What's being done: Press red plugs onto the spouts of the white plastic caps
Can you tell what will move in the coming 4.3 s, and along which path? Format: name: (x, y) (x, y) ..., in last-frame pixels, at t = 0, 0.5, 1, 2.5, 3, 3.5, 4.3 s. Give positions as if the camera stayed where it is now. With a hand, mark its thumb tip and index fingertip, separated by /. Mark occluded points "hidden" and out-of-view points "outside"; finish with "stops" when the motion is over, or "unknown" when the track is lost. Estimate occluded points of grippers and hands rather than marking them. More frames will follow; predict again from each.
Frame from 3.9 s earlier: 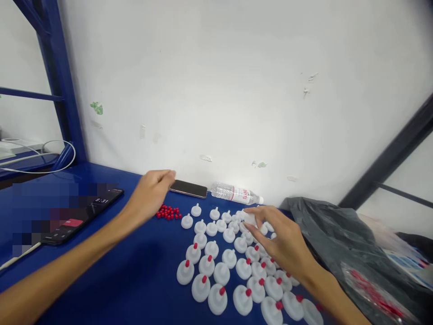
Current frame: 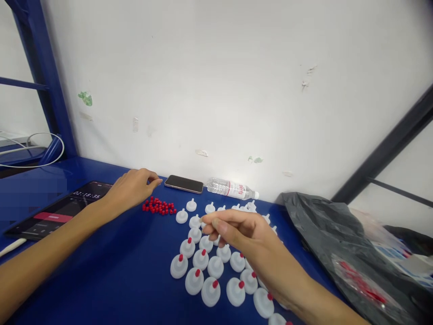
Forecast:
white plastic cap: (179, 266) (179, 266) (173, 266) (234, 211) (229, 219) (220, 223) hidden
left hand: (161, 180)/(158, 188) (188, 208)/(167, 218) (178, 253)/(157, 260) (147, 187)/(142, 190) (141, 202)/(145, 199) (205, 223)/(197, 228) (176, 224)/(162, 226)
right hand: (212, 221)/(199, 221) (227, 200)/(230, 229) (225, 203)/(216, 204) (234, 210)/(224, 206) (226, 219)/(220, 217) (218, 227)/(215, 215) (215, 229)/(208, 219)

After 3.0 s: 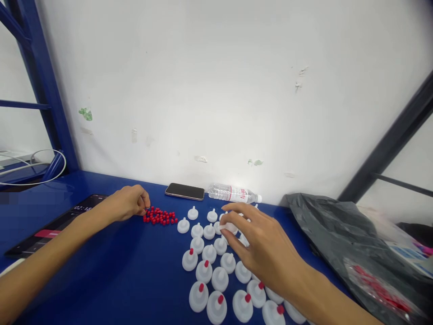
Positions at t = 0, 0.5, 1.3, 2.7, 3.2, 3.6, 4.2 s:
white plastic cap: (229, 227) (220, 232) hidden (174, 245) stops
white plastic cap: (189, 260) (189, 260) (189, 260) (228, 228) (222, 237) (205, 251) (187, 252)
left hand: (142, 213)/(146, 209) (206, 233)/(198, 238) (177, 234)/(163, 237) (160, 193)/(153, 200) (156, 208)/(160, 208) (180, 208)/(180, 210) (187, 262)/(195, 253)
right hand: (227, 227)/(221, 226) (219, 237)/(216, 224) (216, 239)/(209, 229) (225, 230)/(223, 229) (215, 243)/(210, 241) (206, 253)/(198, 253) (208, 265)/(208, 256)

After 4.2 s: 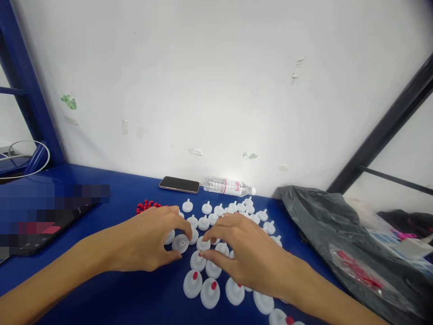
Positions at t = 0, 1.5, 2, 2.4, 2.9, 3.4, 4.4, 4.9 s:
white plastic cap: (181, 243) (181, 257) stops
white plastic cap: (198, 262) (207, 234) (224, 207) (208, 243) (203, 264) (196, 260) stops
white plastic cap: (193, 283) (193, 283) (193, 283) (193, 283) (193, 283) (193, 283) (211, 233) (206, 233)
small red plug: (195, 275) (195, 275) (195, 275) (195, 275) (195, 275) (195, 275) (200, 237) hidden
left hand: (181, 253)/(189, 244) (200, 225)/(189, 243) (153, 169)/(137, 185) (130, 201)/(136, 201) (131, 204)/(141, 202) (125, 204)/(139, 202) (203, 243)/(193, 249) (200, 223)/(189, 241)
right hand: (202, 254)/(202, 246) (196, 247)/(199, 214) (220, 211)/(216, 208) (201, 250)/(200, 249) (200, 265)/(197, 263) (195, 257)/(193, 252) (210, 238)/(202, 229) (201, 240)/(196, 223)

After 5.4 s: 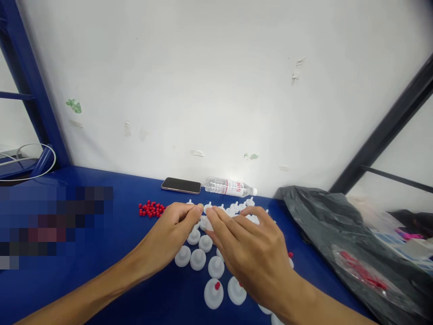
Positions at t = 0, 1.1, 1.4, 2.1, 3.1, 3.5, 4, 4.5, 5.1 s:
white plastic cap: (206, 224) (191, 297) (187, 295) stops
white plastic cap: (214, 293) (214, 293) (214, 293) (220, 237) (215, 268) (209, 298) stops
white plastic cap: (237, 291) (237, 291) (237, 291) (237, 291) (237, 291) (236, 290) (235, 290) (230, 232) (218, 240)
small red plug: (217, 286) hidden hidden (211, 237) hidden hidden hidden hidden hidden
small red plug: (241, 283) (241, 283) (241, 283) (241, 283) hidden hidden (242, 283) (222, 227) (208, 229)
left hand: (207, 206)/(186, 228) (139, 205)/(144, 203) (141, 202)/(144, 204) (180, 198)/(176, 209) (142, 192)/(138, 198) (133, 203)/(138, 204) (132, 197)/(137, 199) (191, 211)/(188, 217) (211, 237)/(206, 252)
right hand: (219, 227)/(204, 215) (186, 302)/(187, 300) (202, 305)/(205, 273) (215, 242)/(213, 238) (208, 280)/(205, 274) (214, 301)/(205, 291) (248, 295)/(236, 287) (225, 233)/(225, 233) (212, 246)/(213, 234)

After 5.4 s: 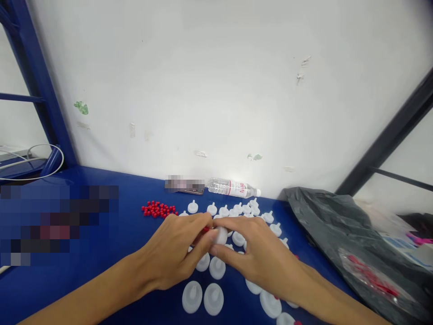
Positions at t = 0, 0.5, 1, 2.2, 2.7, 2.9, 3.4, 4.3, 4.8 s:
white plastic cap: (221, 236) (242, 211) (236, 249) (230, 284) stops
white plastic cap: (271, 304) (271, 304) (271, 304) (271, 304) (258, 311) (242, 303) (228, 259) (249, 213) (250, 303)
small red plug: (277, 295) (277, 295) (277, 295) (277, 295) (264, 308) (246, 293) (215, 253) hidden hidden
left hand: (210, 229)/(202, 244) (169, 175)/(155, 189) unknown
right hand: (209, 246)/(209, 244) (239, 213)/(230, 203) (226, 254)/(225, 254) unknown

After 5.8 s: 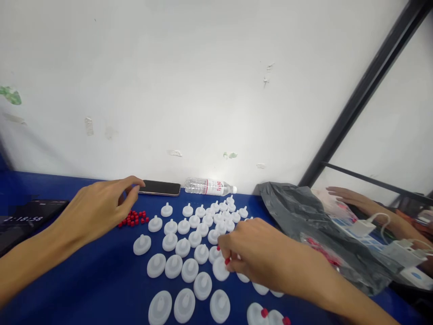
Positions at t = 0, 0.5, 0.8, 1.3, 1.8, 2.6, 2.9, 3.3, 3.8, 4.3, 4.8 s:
white plastic cap: (221, 268) (201, 241) (194, 239) (196, 241) (197, 253) (220, 218) (216, 231) hidden hidden hidden hidden
white plastic cap: (230, 260) (230, 260) (230, 260) (230, 260) (230, 260) (230, 260) (230, 260) (230, 260) (230, 260) (230, 272) (226, 228)
small red plug: (227, 261) (210, 236) (190, 229) (192, 238) hidden hidden hidden hidden hidden hidden hidden
small red plug: (233, 253) (233, 253) (233, 253) (233, 253) (233, 253) (233, 253) hidden hidden hidden (235, 266) (218, 229)
left hand: (137, 188)/(141, 187) (189, 259)/(191, 241) (188, 244)/(180, 248) (187, 245)/(181, 248) (185, 253)/(180, 262) (135, 199)/(127, 213) (113, 221)/(116, 232) (109, 227)/(120, 230) (122, 223)/(120, 230) (144, 205)/(136, 222) (166, 224)/(165, 232)
right hand: (234, 259)/(239, 267) (208, 239)/(213, 243) (187, 250)/(189, 240) (201, 246)/(194, 239) (197, 256)/(197, 256) (224, 219)/(211, 213) (213, 232)/(213, 226) (221, 246)/(217, 248) (236, 250)/(229, 251) (251, 268)/(232, 268) (223, 232)/(220, 237)

